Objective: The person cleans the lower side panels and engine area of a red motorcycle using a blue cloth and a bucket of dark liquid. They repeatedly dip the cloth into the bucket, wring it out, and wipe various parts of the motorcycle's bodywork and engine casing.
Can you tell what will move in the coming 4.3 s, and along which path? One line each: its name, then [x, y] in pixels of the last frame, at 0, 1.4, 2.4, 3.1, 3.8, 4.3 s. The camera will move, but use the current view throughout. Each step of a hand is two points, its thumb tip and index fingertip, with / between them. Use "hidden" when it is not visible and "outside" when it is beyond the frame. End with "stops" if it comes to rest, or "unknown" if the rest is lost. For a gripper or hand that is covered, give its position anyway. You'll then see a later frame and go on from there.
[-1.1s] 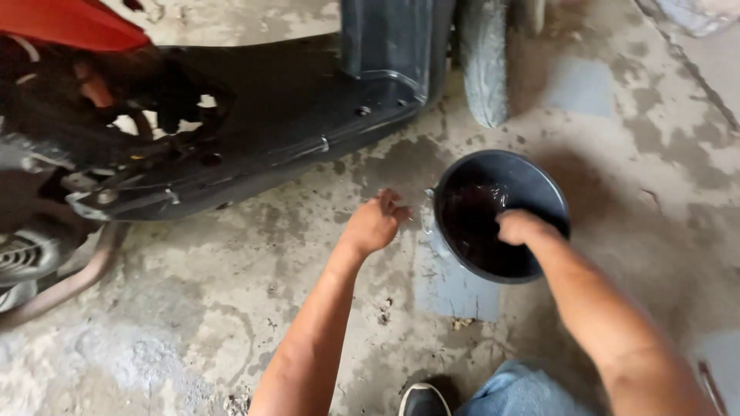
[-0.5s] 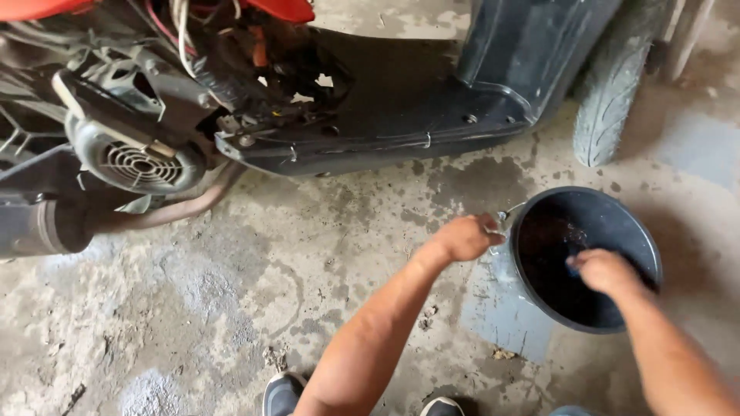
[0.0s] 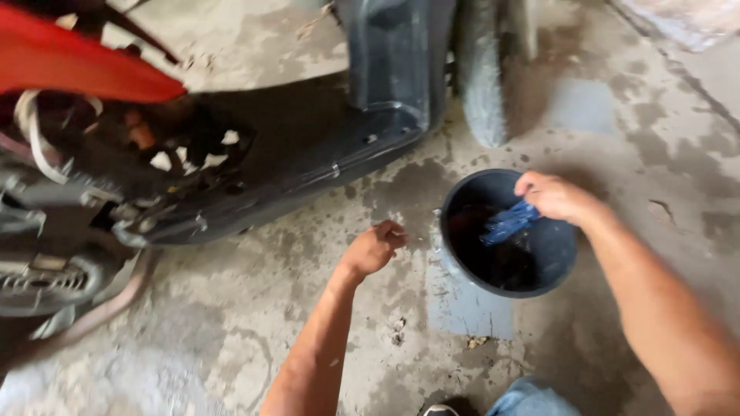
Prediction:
blue cloth: [510, 222] [607, 200] [515, 219] [534, 208] [555, 210] [553, 210]
left hand: [405, 238]/[404, 232] [504, 255]/[499, 249] [523, 175]/[518, 191] [531, 175]/[529, 190] [561, 197]/[552, 196] [546, 182]/[539, 189]
right hand: [524, 195]/[521, 196] [715, 123]/[729, 112] [511, 195]/[522, 195] [534, 195]/[549, 202] [569, 180]/[567, 200] [584, 192]/[581, 189]

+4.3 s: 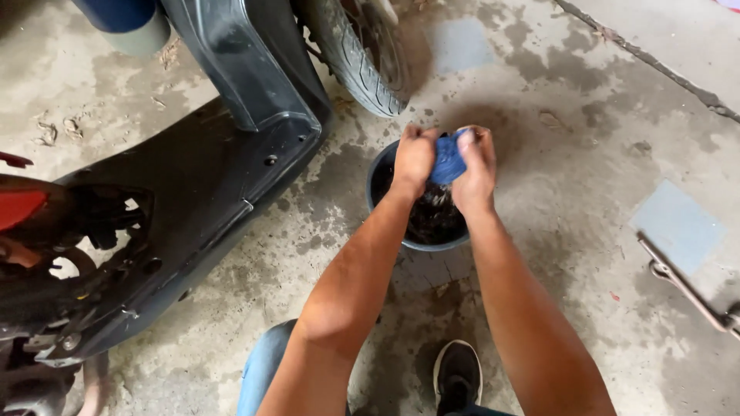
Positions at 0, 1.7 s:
blue cloth: [447, 158] [615, 88]
left hand: [435, 136]/[433, 142] [613, 44]/[618, 1]
right hand: [463, 137]/[461, 134] [678, 102]/[668, 99]

